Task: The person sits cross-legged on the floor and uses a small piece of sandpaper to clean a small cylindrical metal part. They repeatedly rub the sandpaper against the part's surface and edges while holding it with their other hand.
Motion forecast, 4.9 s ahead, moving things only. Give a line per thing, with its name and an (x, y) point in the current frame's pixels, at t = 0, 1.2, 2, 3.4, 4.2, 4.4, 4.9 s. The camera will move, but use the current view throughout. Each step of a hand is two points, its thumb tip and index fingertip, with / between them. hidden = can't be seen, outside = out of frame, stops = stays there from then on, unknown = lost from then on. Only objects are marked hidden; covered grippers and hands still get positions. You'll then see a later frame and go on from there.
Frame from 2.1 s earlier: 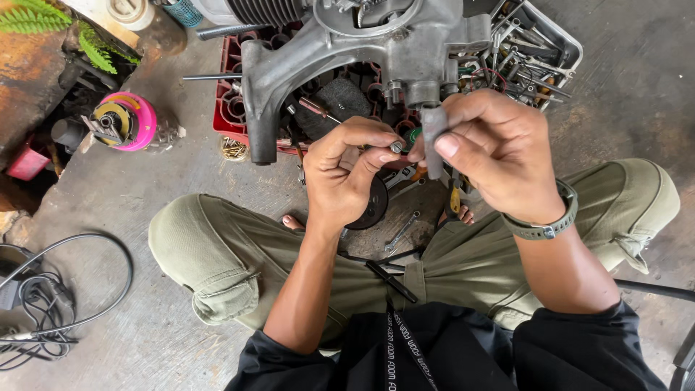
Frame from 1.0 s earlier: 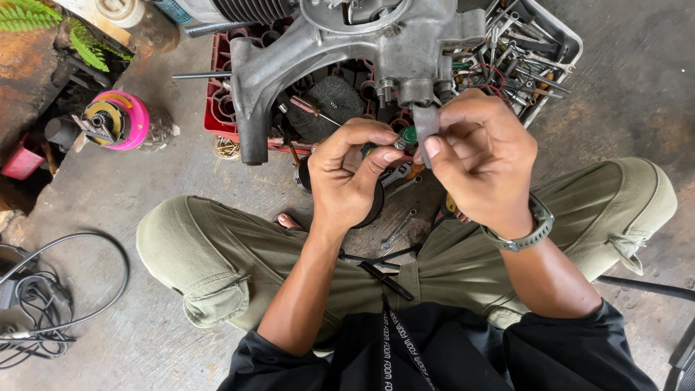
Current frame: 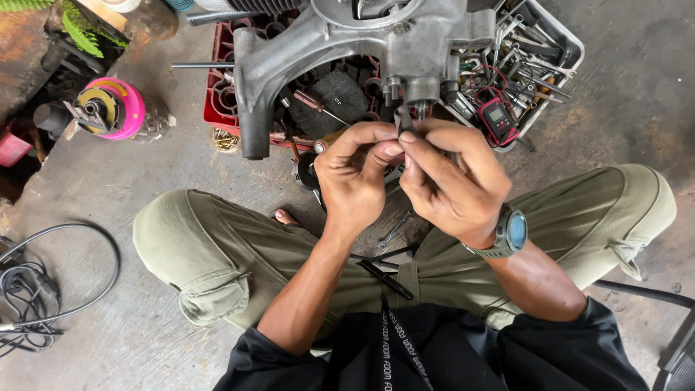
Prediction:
folded gray sandpaper: (405, 122) (432, 129) (440, 126) (418, 140) stops
left hand: (399, 137)/(397, 134) (402, 148)/(404, 145) (409, 141)/(410, 138) (405, 139)/(406, 146) (408, 143)/(411, 147) (405, 138)/(407, 143) (402, 137)/(405, 142)
right hand: (415, 148)/(402, 136) (455, 136)/(454, 128) (451, 138)/(450, 129) (420, 151)/(435, 144) (423, 144)/(433, 139) (422, 141)/(434, 137) (419, 145)/(430, 141)

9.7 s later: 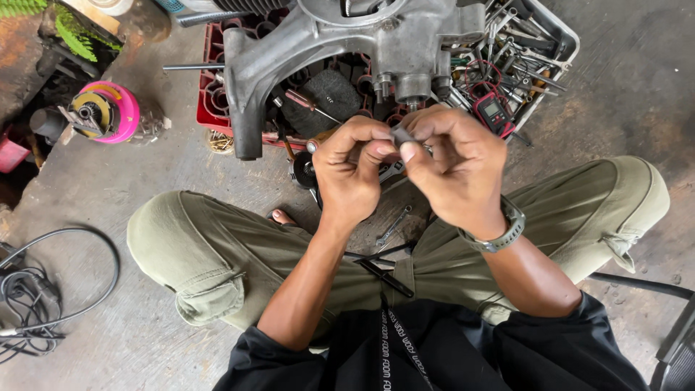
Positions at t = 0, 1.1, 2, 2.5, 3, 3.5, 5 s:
small cylindrical metal part: hidden hidden (391, 143) (392, 140) (397, 143) (394, 143) (396, 127)
folded gray sandpaper: (402, 136) (399, 136) (410, 138) (419, 132) (428, 128) (406, 142) (403, 128)
left hand: (396, 137)/(396, 141) (394, 139)/(395, 142) (381, 139)/(388, 140) (380, 137)/(385, 134) (387, 141)/(391, 139) (385, 147)/(386, 143) (388, 133)/(390, 128)
right hand: (406, 142)/(414, 141) (404, 143)/(412, 142) (404, 163)/(417, 128) (432, 139)/(437, 125) (429, 138)/(440, 120) (418, 151)/(416, 140) (420, 133)/(409, 132)

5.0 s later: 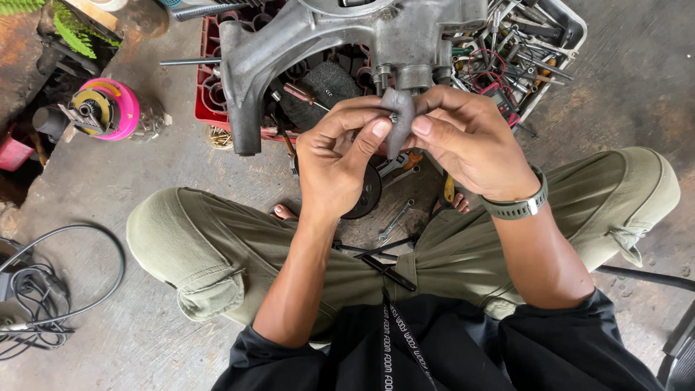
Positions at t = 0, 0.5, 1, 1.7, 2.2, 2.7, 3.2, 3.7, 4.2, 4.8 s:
small cylindrical metal part: (393, 118) (372, 124) (402, 148) (399, 147) (396, 148) (393, 145) (392, 145) (396, 143) (396, 145) (401, 137)
folded gray sandpaper: (401, 119) (424, 120) (429, 129) (411, 139) (409, 134) (406, 137) (406, 135) (410, 126) (426, 127) (429, 116)
left hand: (385, 125)/(388, 119) (365, 130)/(364, 123) (391, 145)/(399, 141) (388, 135)/(392, 142) (385, 135)/(395, 142) (380, 134)/(391, 139) (380, 135)/(390, 138) (383, 135)/(394, 139) (383, 140)/(397, 144) (392, 140)/(395, 130)
right hand: (418, 125)/(406, 123) (435, 134)/(421, 126) (432, 141)/(440, 115) (411, 145)/(419, 137) (409, 144)/(415, 131) (405, 147)/(410, 137) (404, 143)/(411, 132) (409, 134)/(420, 126) (431, 136)/(431, 123) (441, 121)/(432, 113)

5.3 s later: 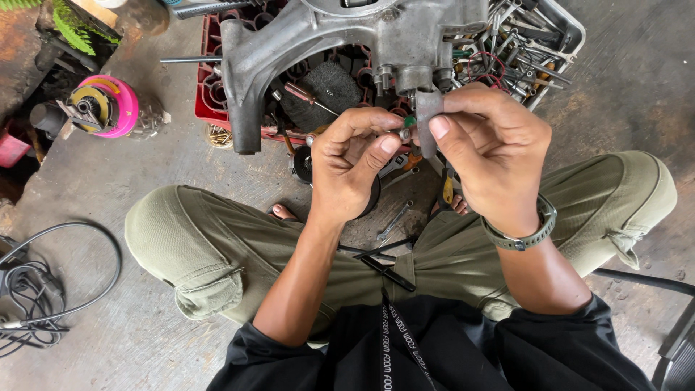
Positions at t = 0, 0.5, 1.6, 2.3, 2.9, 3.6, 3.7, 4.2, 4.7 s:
small cylindrical metal part: (405, 135) (402, 131) (394, 129) (394, 128) (393, 126) (395, 126) (394, 124) (382, 137) (388, 140)
folded gray sandpaper: (428, 117) (415, 118) (394, 116) (394, 114) (395, 114) (397, 111) (396, 111) (439, 106) (404, 124)
left hand: (394, 140)/(396, 125) (393, 137)/(393, 125) (387, 132)/(386, 131) (387, 128)/(387, 124) (384, 125)/(384, 123) (388, 125)/(388, 121) (386, 124)/(385, 120) (375, 131)/(388, 136) (379, 135)/(394, 140)
right hand: (435, 123)/(439, 109) (419, 132)/(430, 114) (403, 130)/(402, 120) (412, 122)/(401, 123) (410, 122)/(401, 122) (413, 121)/(404, 118) (411, 120)/(402, 120) (459, 119)/(456, 118) (415, 139)/(417, 133)

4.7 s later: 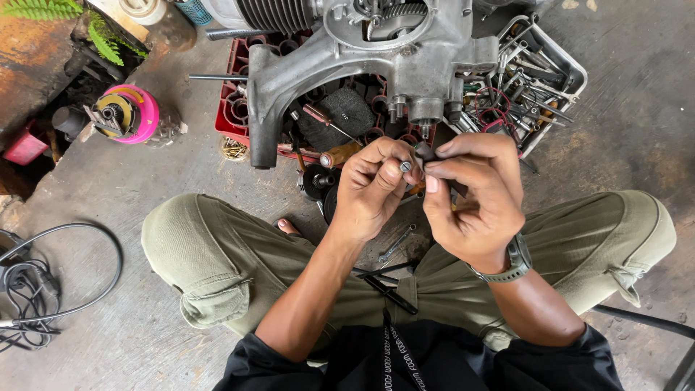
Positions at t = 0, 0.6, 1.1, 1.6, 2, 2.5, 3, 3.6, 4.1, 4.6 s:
small cylindrical metal part: (405, 166) (408, 158) (415, 157) (419, 157) (416, 156) (414, 155) (412, 156) (413, 159) stops
folded gray sandpaper: (425, 153) (414, 145) (416, 146) (420, 145) (416, 144) (413, 141) (413, 144) (417, 146) stops
right hand: (434, 167)/(436, 162) (419, 158)/(417, 153) (421, 156)/(422, 152) (424, 156)/(428, 152) (426, 154)/(426, 149) (424, 151)/(422, 146) (423, 152)/(421, 150) (423, 157)/(422, 158) stops

